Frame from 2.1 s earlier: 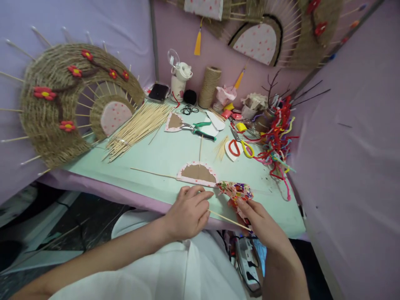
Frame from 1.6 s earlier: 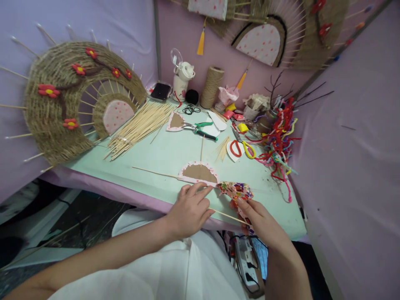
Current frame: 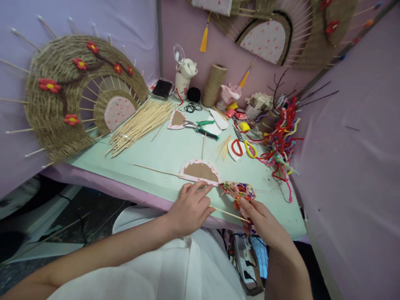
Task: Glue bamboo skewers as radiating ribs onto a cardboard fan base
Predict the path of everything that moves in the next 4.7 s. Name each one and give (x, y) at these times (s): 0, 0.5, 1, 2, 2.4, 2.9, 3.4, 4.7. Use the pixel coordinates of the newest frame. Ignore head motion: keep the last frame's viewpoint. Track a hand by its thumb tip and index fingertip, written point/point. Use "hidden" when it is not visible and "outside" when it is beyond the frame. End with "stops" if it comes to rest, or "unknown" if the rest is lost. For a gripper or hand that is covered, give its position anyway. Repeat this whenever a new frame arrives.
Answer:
floral hot glue gun: (242, 193) (243, 193) (245, 193) (268, 190) (276, 193) (282, 200) stops
bamboo skewer: (227, 213) (227, 213) (227, 213) (228, 212) (224, 204) (223, 198) (235, 187) (227, 185)
semicircular cardboard fan base with ribs: (200, 172) (200, 172) (200, 173) (200, 172) (200, 172) (202, 172) (201, 172) (193, 167)
left hand: (212, 206)/(208, 206) (212, 206)/(207, 206) (212, 206)/(207, 206) (211, 205)/(207, 206) (209, 199)/(206, 203) (212, 200)/(214, 192) (210, 201)/(214, 188) (204, 198)/(204, 182)
right hand: (237, 197)/(234, 211) (238, 198)/(237, 211) (240, 196)/(238, 211) (259, 194)/(260, 209) (273, 200)/(288, 192) (233, 202)/(222, 195) (250, 191)/(237, 184) (235, 186)/(223, 181)

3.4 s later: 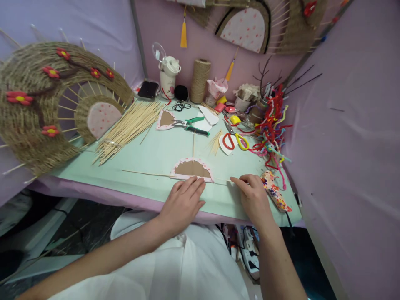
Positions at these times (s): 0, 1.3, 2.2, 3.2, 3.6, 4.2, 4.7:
bamboo skewer: (227, 182) (219, 180) stops
semicircular cardboard fan base with ribs: (192, 170) (183, 166) stops
left hand: (203, 198)/(206, 184) (197, 196)/(196, 180) (198, 196)/(196, 180) (188, 183)/(195, 172) stops
right hand: (242, 184)/(229, 179) (227, 181)/(216, 176) (218, 181)/(210, 175) (217, 180)/(204, 178) stops

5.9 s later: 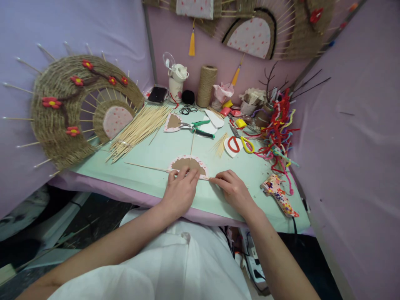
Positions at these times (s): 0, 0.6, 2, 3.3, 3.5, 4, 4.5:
left hand: (192, 182)/(200, 174) (193, 181)/(199, 173) (193, 181)/(199, 173) (193, 182)/(199, 172) (193, 182)/(200, 172) (153, 168)/(154, 161) (154, 169)/(163, 171)

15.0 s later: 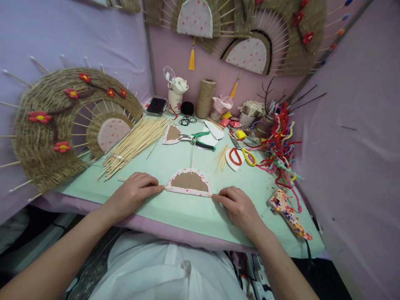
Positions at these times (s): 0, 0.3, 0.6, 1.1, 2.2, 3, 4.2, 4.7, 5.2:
bamboo skewer: (230, 199) (229, 199) (230, 198) (229, 199) (230, 198) (225, 197) (230, 179) stops
semicircular cardboard fan base with ribs: (189, 182) (189, 182) (189, 182) (189, 182) (187, 182) (187, 182) (195, 165) stops
green-handled pliers: (197, 140) (197, 140) (197, 140) (197, 140) (197, 140) (197, 133) (201, 130) stops
left hand: (155, 188)/(164, 190) (154, 188)/(164, 189) (154, 188)/(164, 189) (154, 188)/(165, 189) (151, 184)/(159, 184) (160, 192)/(164, 177) (170, 166)/(168, 169) (171, 164)/(171, 165) (170, 164)/(171, 166)
right hand: (224, 198)/(213, 197) (225, 197)/(213, 197) (224, 197)/(213, 197) (225, 197)/(213, 197) (219, 194)/(212, 194) (203, 141)/(206, 136) (222, 176)/(220, 177) (224, 173)/(221, 172) (223, 175)/(217, 175)

